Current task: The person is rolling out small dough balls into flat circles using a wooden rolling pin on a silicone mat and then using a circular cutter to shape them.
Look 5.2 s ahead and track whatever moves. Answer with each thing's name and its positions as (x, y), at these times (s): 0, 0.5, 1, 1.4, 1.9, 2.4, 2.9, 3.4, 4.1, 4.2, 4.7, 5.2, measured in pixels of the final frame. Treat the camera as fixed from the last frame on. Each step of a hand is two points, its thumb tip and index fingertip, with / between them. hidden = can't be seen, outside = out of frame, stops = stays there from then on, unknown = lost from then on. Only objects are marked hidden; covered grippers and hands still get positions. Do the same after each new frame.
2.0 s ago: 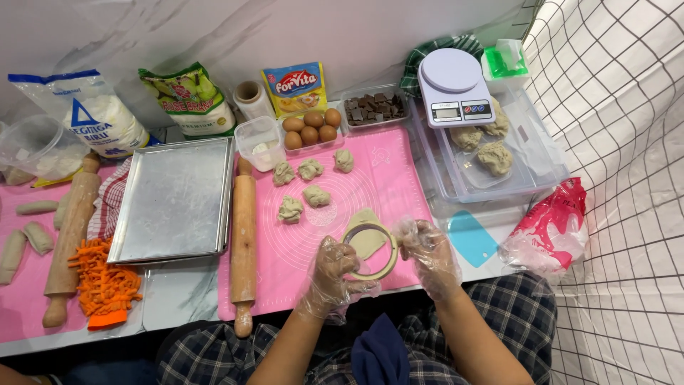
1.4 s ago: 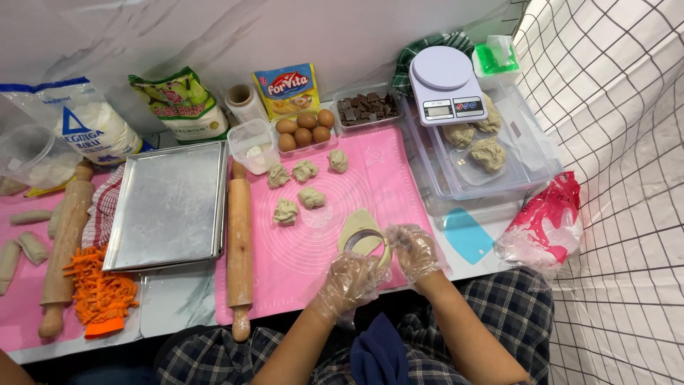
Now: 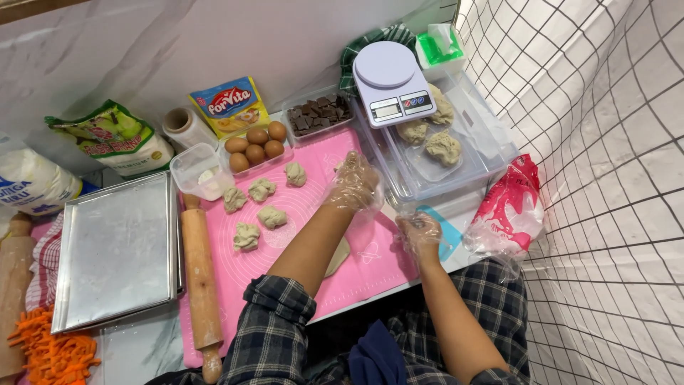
roll of masking tape: (347, 173) (357, 174) (359, 180) (361, 182) (356, 177) (356, 181) (354, 184) (353, 187) (353, 189) (352, 186) (355, 181) (353, 180)
clear plastic glove: (419, 233) (419, 229) (429, 233) (441, 240) (438, 234) (421, 237) (406, 230) (399, 226) (397, 225) (398, 228) (398, 231) (406, 228)
left hand: (371, 190)/(366, 194) (382, 200)/(369, 198) (386, 199)/(376, 193) (377, 202)/(383, 186) (366, 182)/(364, 187) (376, 195)/(374, 187) (373, 191)/(358, 198) (368, 217)/(369, 201) (377, 207)/(371, 206) (379, 205)/(369, 207) (381, 204)/(368, 206) (386, 199)/(370, 207)
right hand: (390, 220)/(400, 223) (395, 222)/(404, 218) (405, 222)/(412, 222) (424, 223)/(424, 226) (416, 224)/(413, 215) (394, 227)/(403, 229) (386, 224)/(387, 221) (380, 225)/(379, 206) (374, 209)/(365, 205) (381, 217)/(375, 208) (381, 209)/(379, 211) (387, 211)/(387, 203)

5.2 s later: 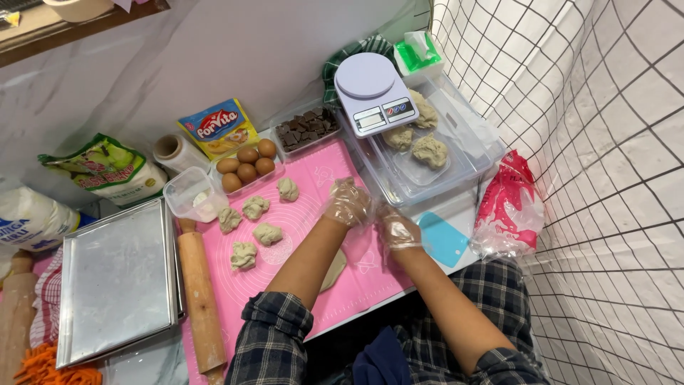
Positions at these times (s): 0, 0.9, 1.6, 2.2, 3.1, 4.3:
roll of masking tape: (341, 189) (337, 189) (327, 198) (318, 207) (258, 290) (253, 290)
clear plastic glove: (399, 231) (387, 222) (386, 227) (389, 227) (365, 181) (484, 232)
left hand: (375, 205)/(361, 214) (360, 200)/(357, 211) (355, 194)/(351, 195) (334, 200)/(323, 206) (288, 283)/(271, 280) (282, 285)/(267, 287)
right hand: (377, 216)/(377, 209) (367, 212)/(368, 206) (364, 219)/(364, 222) (367, 229)/(356, 197) (354, 196)/(349, 179) (460, 226)/(459, 211)

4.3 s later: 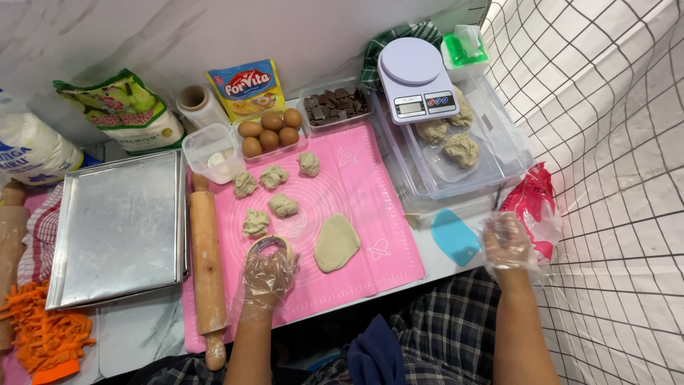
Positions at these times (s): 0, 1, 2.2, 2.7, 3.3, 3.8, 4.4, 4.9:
strip of masking tape: (413, 220) (396, 202) (399, 208) stops
clear plastic glove: (508, 243) (434, 234) (449, 238) (419, 221) (453, 237) (401, 265) (371, 274) (374, 264)
left hand: (297, 256)/(281, 255) (304, 264)/(288, 257) (302, 276)/(280, 270) (300, 279)/(277, 271) (287, 273)/(275, 259) (306, 256)/(304, 242) (337, 272)/(332, 264) (314, 265)/(312, 262)
right hand: (484, 233)/(487, 218) (408, 230)/(400, 217) (424, 232)/(417, 218) (400, 218)/(392, 204) (433, 223)/(435, 223) (392, 243)/(367, 228) (359, 252)/(331, 250) (376, 245)/(365, 247)

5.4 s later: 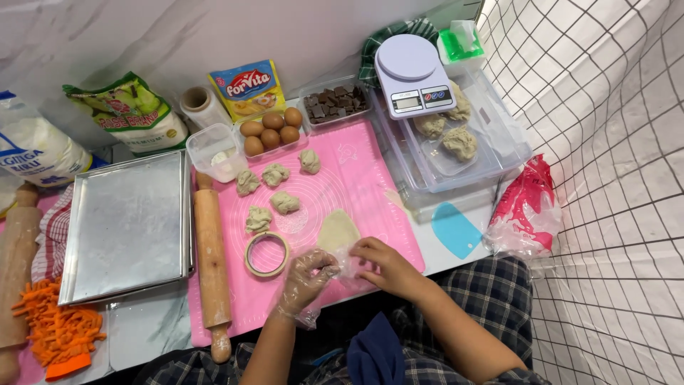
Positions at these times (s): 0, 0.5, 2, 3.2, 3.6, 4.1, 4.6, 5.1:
strip of masking tape: (394, 199) (394, 199) (392, 190) hidden (415, 208) (403, 196) (401, 197) (410, 198)
clear plastic glove: (347, 267) (544, 185) (562, 186) stops
left hand: (338, 268)/(333, 265) (271, 247)/(266, 236) (374, 195)/(380, 185) (383, 210)/(396, 170) (388, 211)/(392, 170) (380, 206)/(390, 169) (397, 198)/(391, 175) (397, 198)/(387, 175)
right hand: (359, 279)/(351, 251) (545, 192)/(543, 187) (405, 216)/(391, 197) (396, 199)/(395, 194) (421, 209)/(424, 205) (408, 200)/(416, 202) (411, 199)/(417, 202) (418, 204)/(425, 205)

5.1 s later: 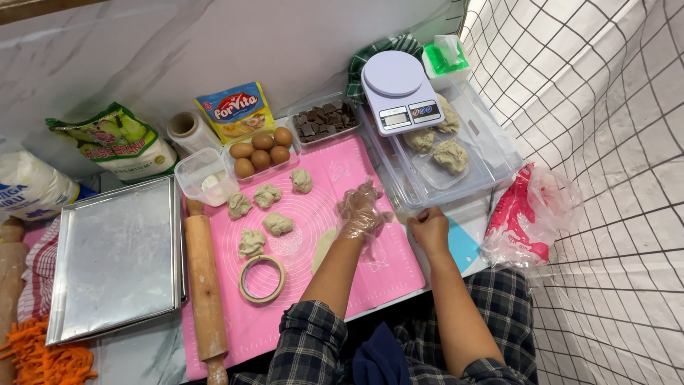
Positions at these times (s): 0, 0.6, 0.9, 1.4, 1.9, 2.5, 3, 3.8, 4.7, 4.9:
roll of masking tape: (262, 279) (262, 279) (262, 279) (262, 279) (259, 286) (287, 287) (401, 255) (479, 218) stops
left hand: (390, 218)/(379, 194) (392, 216)/(386, 193) (387, 217)/(387, 195) (366, 194)/(371, 186) (269, 304)/(260, 284) (289, 311)/(284, 305) (305, 308)/(303, 288) (273, 301)/(269, 276) (284, 301)/(280, 284) (284, 302)/(276, 282)
right hand: (412, 221)/(419, 221) (412, 222)/(427, 214) (402, 223)/(396, 220) (404, 230)/(406, 223) (379, 239)/(383, 217) (372, 259)/(362, 244) (406, 282)/(399, 278) (392, 236)/(389, 219) (392, 233)/(385, 220) (392, 234)/(386, 225)

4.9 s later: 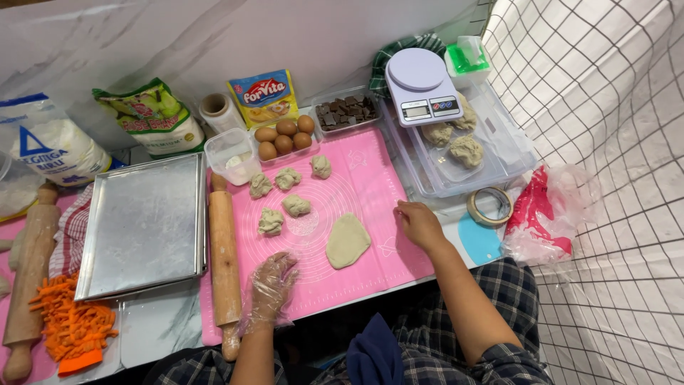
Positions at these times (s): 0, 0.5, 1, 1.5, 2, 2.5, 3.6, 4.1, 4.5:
clear plastic glove: (570, 196) (569, 189) (602, 141) (542, 272) (507, 285) stops
clear plastic glove: hidden hidden hidden hidden hidden (545, 230) (534, 221) (555, 211) (551, 186)
left hand: (297, 276)/(291, 256) (295, 275)/(293, 261) (294, 274)/(294, 262) (296, 271)/(295, 258) (291, 267)/(291, 254) (290, 265)/(290, 254) (490, 244)/(511, 212) (519, 224)/(513, 219) (487, 226)/(498, 204)
right hand: (404, 217)/(398, 209) (568, 209)/(590, 189) (586, 186)/(582, 190) (571, 259)/(590, 223) (581, 279)/(591, 282) (563, 232)/(579, 236) (526, 231)/(530, 222) (577, 194)/(599, 194) (630, 179)/(656, 154)

